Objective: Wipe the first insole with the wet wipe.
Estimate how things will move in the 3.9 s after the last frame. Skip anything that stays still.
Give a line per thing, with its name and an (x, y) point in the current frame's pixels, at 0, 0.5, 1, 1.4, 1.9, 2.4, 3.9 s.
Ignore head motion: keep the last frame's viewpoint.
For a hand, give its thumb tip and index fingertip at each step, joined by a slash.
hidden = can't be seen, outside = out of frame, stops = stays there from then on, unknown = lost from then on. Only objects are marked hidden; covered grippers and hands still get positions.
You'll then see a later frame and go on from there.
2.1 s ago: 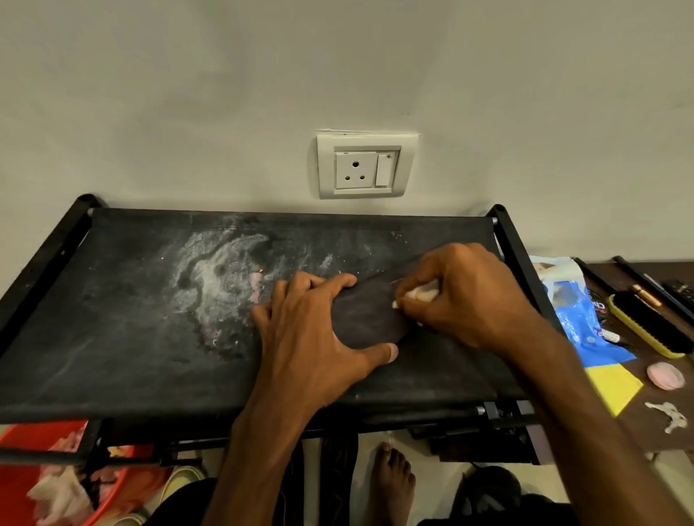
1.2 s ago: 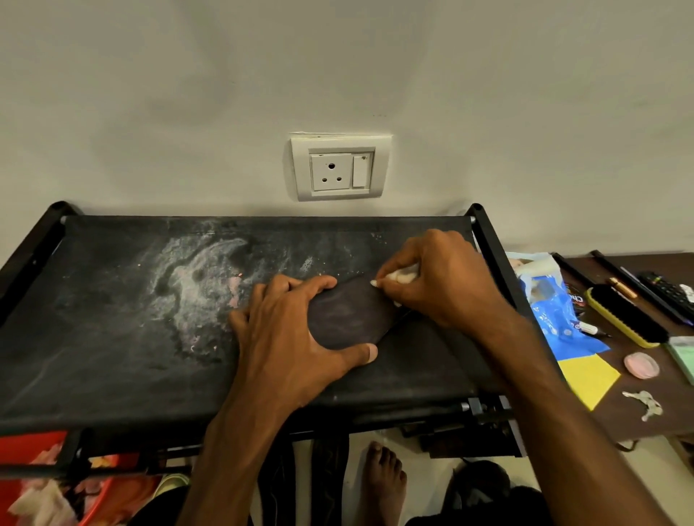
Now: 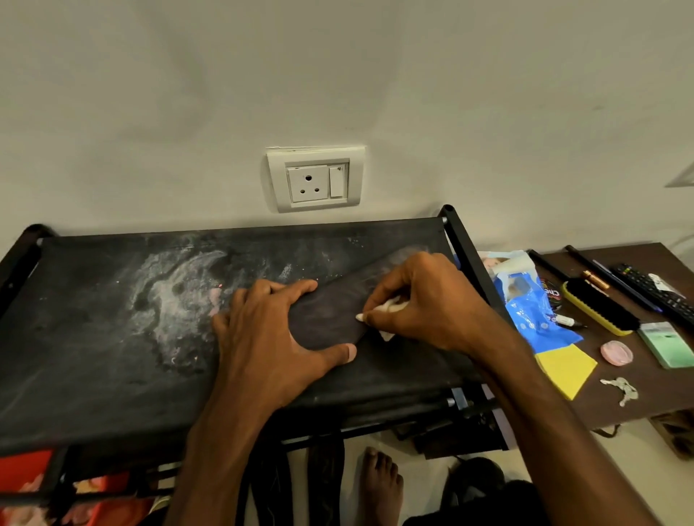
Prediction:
plain dark insole: (332, 310) (338, 310) (350, 313) (334, 307) stops
crumpled white wet wipe: (388, 310) (421, 279) (412, 277) (392, 288) (384, 293) (374, 275) (387, 274)
left hand: (360, 349)/(317, 282) (352, 353)/(321, 278) (376, 343)/(368, 270) (367, 332)/(343, 271) (371, 330)/(345, 273) stops
right hand: (363, 315)/(364, 311) (394, 274)/(399, 276) (384, 276)/(385, 276) (365, 290)/(364, 284) (367, 299)/(356, 295) (358, 279)/(351, 276) (369, 276)/(365, 277)

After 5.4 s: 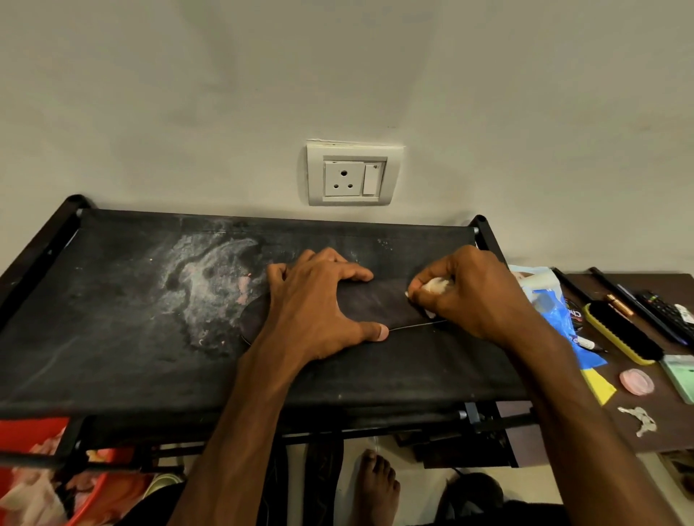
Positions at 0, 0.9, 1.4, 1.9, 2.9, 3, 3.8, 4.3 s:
plain dark insole: (360, 305) (360, 306) (357, 306) (355, 305) (333, 316) stops
crumpled white wet wipe: (435, 286) (457, 304) (461, 297) (448, 279) (457, 283) (448, 284) (455, 298) (457, 300)
left hand: (393, 327)/(372, 271) (395, 328)/(373, 274) (394, 329)/(374, 275) (393, 328)/(372, 272) (432, 325)/(407, 268) (431, 325)/(407, 269) (431, 328)/(405, 273) (429, 330)/(403, 275)
right hand: (413, 289)/(412, 293) (434, 313)/(433, 311) (440, 303)/(436, 305) (431, 276)/(428, 281) (434, 284)/(433, 281) (426, 283)/(423, 281) (437, 307)/(426, 305) (438, 308)/(432, 307)

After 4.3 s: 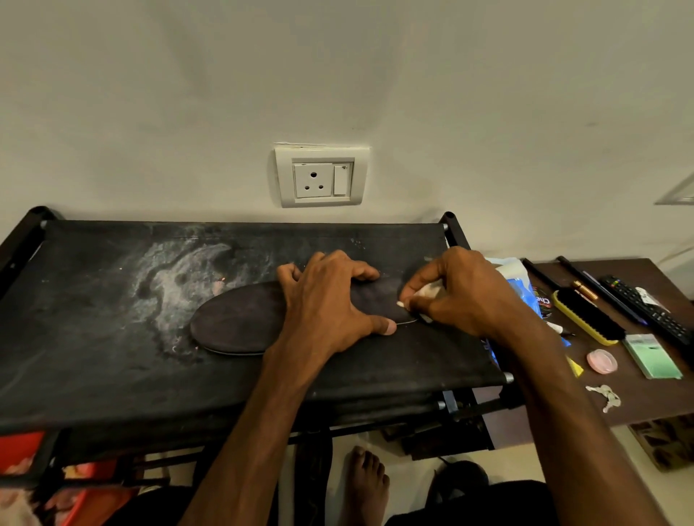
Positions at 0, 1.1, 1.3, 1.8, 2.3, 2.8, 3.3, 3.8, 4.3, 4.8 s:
crumpled white wet wipe: (427, 292) (438, 282) (434, 276) (432, 272) (434, 272) (431, 274) (423, 275) (437, 272) (384, 288) (370, 287)
left hand: (401, 321)/(375, 270) (408, 310)/(398, 275) (409, 310)/(397, 273) (408, 312)/(395, 276) (408, 313)/(396, 276) (408, 313)/(397, 276) (408, 315)/(398, 275) (375, 315)/(360, 255) (350, 332)/(333, 270) (347, 329)/(333, 271)
right hand: (409, 300)/(403, 300) (421, 286)/(417, 285) (417, 281)/(413, 282) (414, 275)/(411, 275) (416, 275)/(417, 278) (419, 277)/(414, 280) (409, 278)/(403, 280) (419, 268)/(420, 268) (374, 292)/(363, 285) (360, 291)/(346, 284)

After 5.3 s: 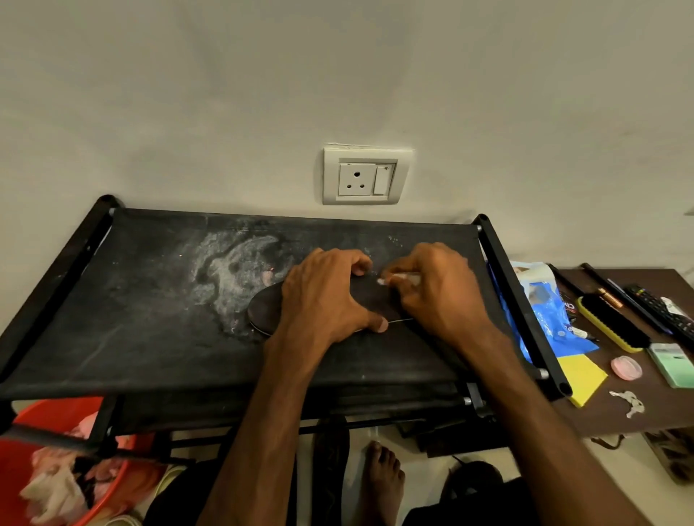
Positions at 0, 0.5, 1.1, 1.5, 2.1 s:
plain dark insole: (354, 302) (356, 301) (348, 300) (338, 308) (423, 288)
crumpled white wet wipe: (403, 280) (433, 285) (458, 276) (447, 304) (509, 400)
left hand: (388, 322)/(371, 262) (393, 326)/(370, 265) (370, 324)/(344, 248) (336, 352)/(300, 273) (395, 334)/(386, 318)
right hand: (391, 281)/(380, 274) (414, 287)/(403, 282) (442, 268)/(442, 269) (426, 306)/(421, 283) (467, 389)/(466, 389)

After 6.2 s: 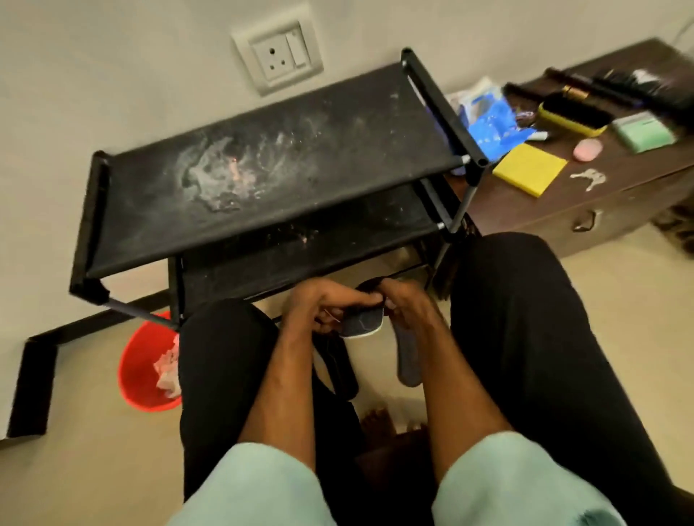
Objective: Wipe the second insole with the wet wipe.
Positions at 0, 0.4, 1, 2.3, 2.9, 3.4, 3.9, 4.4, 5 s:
dark insole with zigzag chalk marks: (363, 312) (352, 297) (293, 116) (345, 134) (343, 144) (342, 141) stops
crumpled white wet wipe: hidden (392, 282) hidden (325, 103) (298, 114) (272, 146) (280, 157) (279, 153) (266, 157)
left hand: (379, 298)/(353, 313) (311, 267)/(307, 297) (226, 80)/(240, 105) (296, 148)/(255, 110) (303, 178)/(268, 129) (301, 181)/(271, 146) stops
right hand: (361, 294)/(374, 301) (353, 279)/(368, 282) (296, 67)/(327, 91) (322, 110)/(294, 102) (290, 124)/(274, 108) (264, 156)/(252, 148) (273, 166)/(261, 165) (267, 163)/(265, 164) (245, 162)/(263, 172)

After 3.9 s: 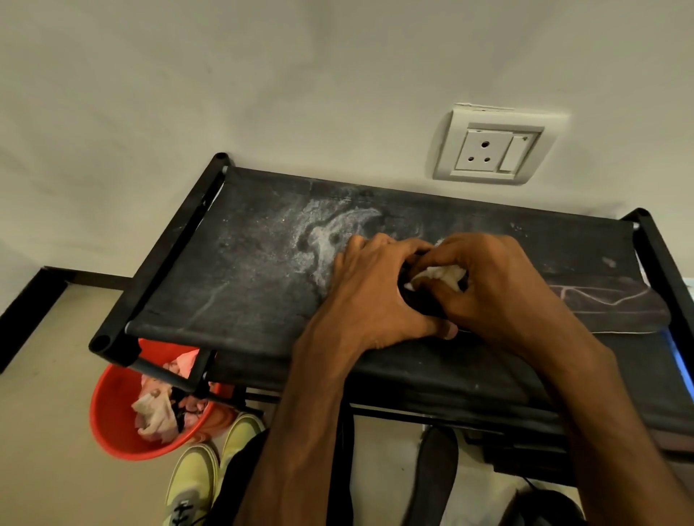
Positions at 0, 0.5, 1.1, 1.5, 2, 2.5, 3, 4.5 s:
crumpled white wet wipe: (438, 278) (441, 274) (431, 280) (436, 282) (440, 275) (440, 276) (435, 276) (455, 292)
right hand: (423, 282)/(407, 272) (420, 278)/(415, 275) (405, 279)/(410, 287) (410, 287)/(408, 287) (415, 281)/(413, 276) (415, 286)/(407, 275) (411, 281)/(400, 274) (422, 306)/(406, 296)

